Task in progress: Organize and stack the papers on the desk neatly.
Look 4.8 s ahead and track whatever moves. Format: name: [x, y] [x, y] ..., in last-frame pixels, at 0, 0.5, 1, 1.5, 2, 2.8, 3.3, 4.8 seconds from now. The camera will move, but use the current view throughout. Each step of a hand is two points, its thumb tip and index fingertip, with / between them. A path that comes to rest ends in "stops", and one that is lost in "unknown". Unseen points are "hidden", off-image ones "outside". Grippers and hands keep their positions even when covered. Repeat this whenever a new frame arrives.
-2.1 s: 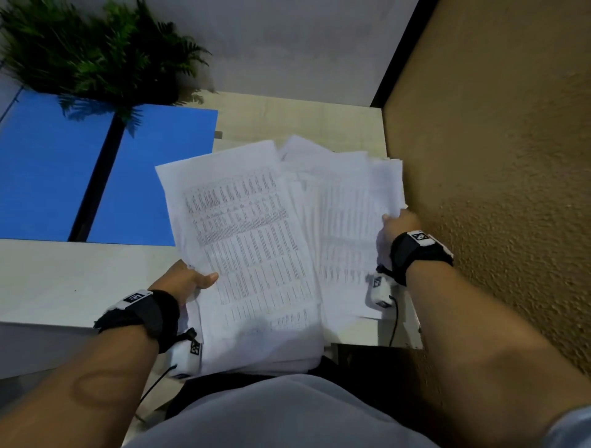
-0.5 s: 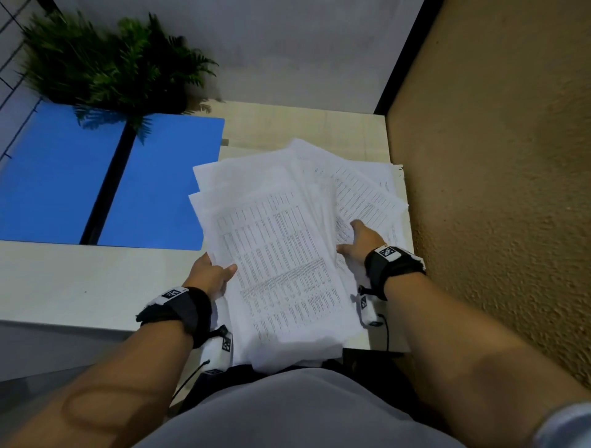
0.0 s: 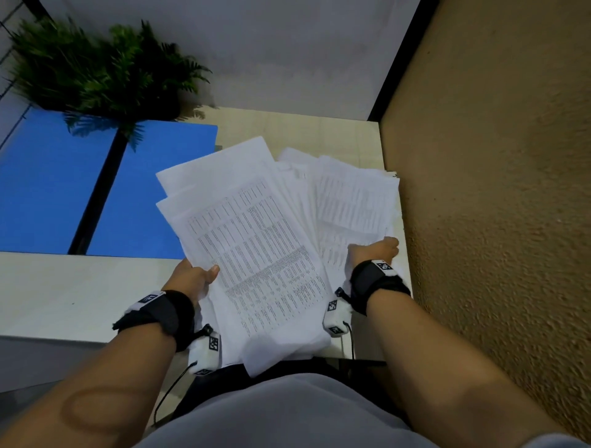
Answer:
stack of printed white papers: [277, 249] [285, 255] [302, 246] [305, 247] [299, 242] [274, 267] [277, 266] [284, 271]
left hand: [220, 264]/[211, 257] [222, 266]/[215, 250] [238, 242]/[238, 232] [236, 262]/[229, 246] [237, 259]/[231, 251] [239, 277]/[230, 261] [233, 279]/[229, 262] [260, 254]/[243, 249]
right hand: [350, 248]/[380, 241] [378, 252]/[387, 243] [369, 264]/[385, 253] [428, 215]/[426, 218] [378, 204]/[385, 204] [349, 240]/[359, 240] [336, 236]/[343, 242] [344, 259]/[338, 257]

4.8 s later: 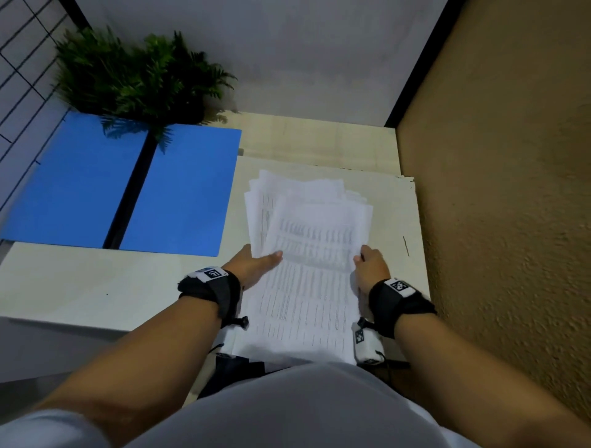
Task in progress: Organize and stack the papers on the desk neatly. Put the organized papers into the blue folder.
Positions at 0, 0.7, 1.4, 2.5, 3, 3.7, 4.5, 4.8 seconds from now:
stack of printed white papers: [305, 270] [337, 135] [325, 194] [318, 197] [319, 206] [312, 197] stops
left hand: [283, 253]/[264, 248] [293, 174]/[277, 149] [289, 215]/[284, 169] [273, 120]/[258, 107] [247, 121]/[248, 111] [256, 131]/[257, 109] [249, 124]/[246, 109] [296, 153]/[268, 114]
right hand: [363, 260]/[357, 258] [369, 196]/[379, 177] [354, 222]/[378, 187] [393, 165]/[409, 132] [433, 169]/[429, 162] [393, 166]/[393, 151] [393, 159]/[397, 143] [385, 156]/[399, 142]

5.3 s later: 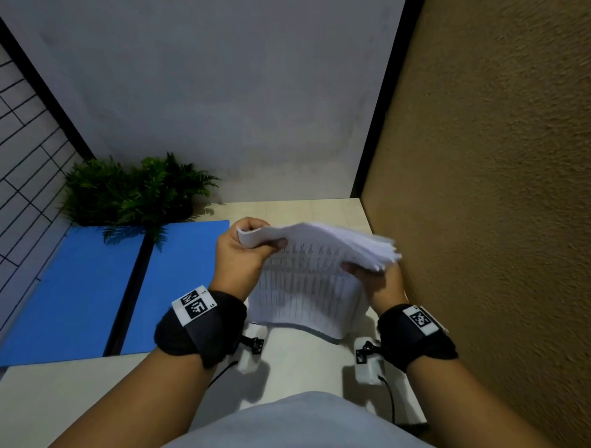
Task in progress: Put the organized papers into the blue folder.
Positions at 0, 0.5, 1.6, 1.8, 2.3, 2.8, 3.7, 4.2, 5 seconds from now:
stack of printed white papers: [310, 275] [311, 268] [312, 267] [303, 265] [307, 264] [308, 261] [314, 257] [312, 254] [312, 268]
left hand: [282, 241]/[270, 239] [289, 256]/[255, 229] [297, 261]/[277, 231] [280, 235]/[264, 219] [263, 216]/[261, 204] [297, 255]/[257, 209] [298, 250]/[272, 221] [295, 247]/[276, 225] [294, 253]/[267, 226]
right hand: [340, 263]/[350, 253] [343, 261]/[372, 239] [333, 252]/[390, 211] [332, 246]/[361, 210] [352, 234]/[356, 218] [353, 231]/[361, 217] [345, 237]/[370, 218] [334, 236]/[355, 217] [372, 245]/[381, 231]

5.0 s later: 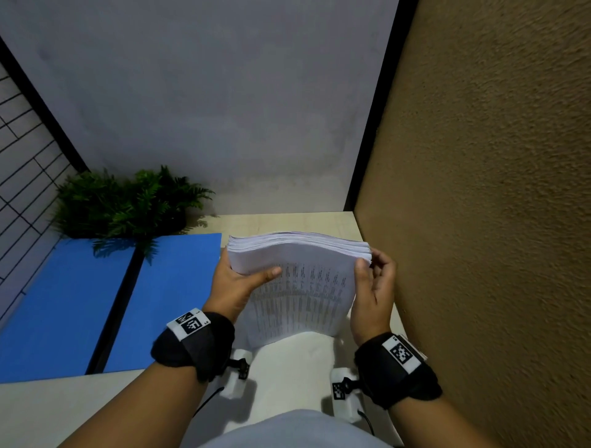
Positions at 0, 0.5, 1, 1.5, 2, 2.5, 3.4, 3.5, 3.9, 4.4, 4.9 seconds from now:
stack of printed white papers: [298, 285] [288, 283] [290, 279] [293, 273] [297, 283] [304, 280] [298, 297] [298, 303] [304, 305] [307, 304] [302, 303]
left hand: [280, 270]/[255, 241] [255, 234]/[253, 236] [276, 254]/[249, 225] [291, 269]/[252, 226] [264, 251]/[261, 245] [248, 281]/[244, 262] [252, 303]/[237, 284] [252, 307]/[240, 288] [256, 307]/[239, 286] [258, 309]/[249, 290] [261, 303]/[253, 288]
right hand: [357, 262]/[366, 248] [324, 258]/[337, 236] [330, 241]/[336, 238] [332, 239]/[337, 237] [319, 275]/[339, 253] [340, 281]/[336, 272] [343, 307]/[357, 290] [346, 312]/[357, 298] [364, 313]/[380, 285] [360, 313]/[370, 290] [341, 297]/[338, 289]

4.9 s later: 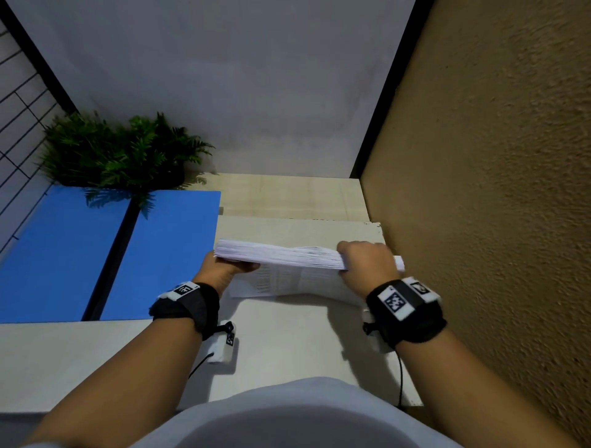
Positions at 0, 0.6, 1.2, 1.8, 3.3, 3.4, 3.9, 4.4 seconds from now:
stack of printed white papers: [301, 268] [301, 230] [301, 244] [224, 243] [184, 285] [183, 285] [218, 257] [182, 242]
blue folder with black spine: [114, 254] [114, 254] [114, 254] [114, 254] [111, 301] [89, 300] [173, 285] [132, 296]
left hand: [258, 265]/[251, 249] [277, 237]/[264, 213] [276, 256]/[269, 248] [142, 259]/[134, 263] outside outside [145, 302]/[139, 290] [97, 309]/[88, 301]
right hand: [342, 264]/[340, 256] [331, 247]/[335, 236] [318, 246]/[334, 234] [262, 282]/[262, 269] [207, 315]/[227, 304] [205, 315]/[223, 305] [228, 271]/[225, 290] [179, 310]/[172, 299]

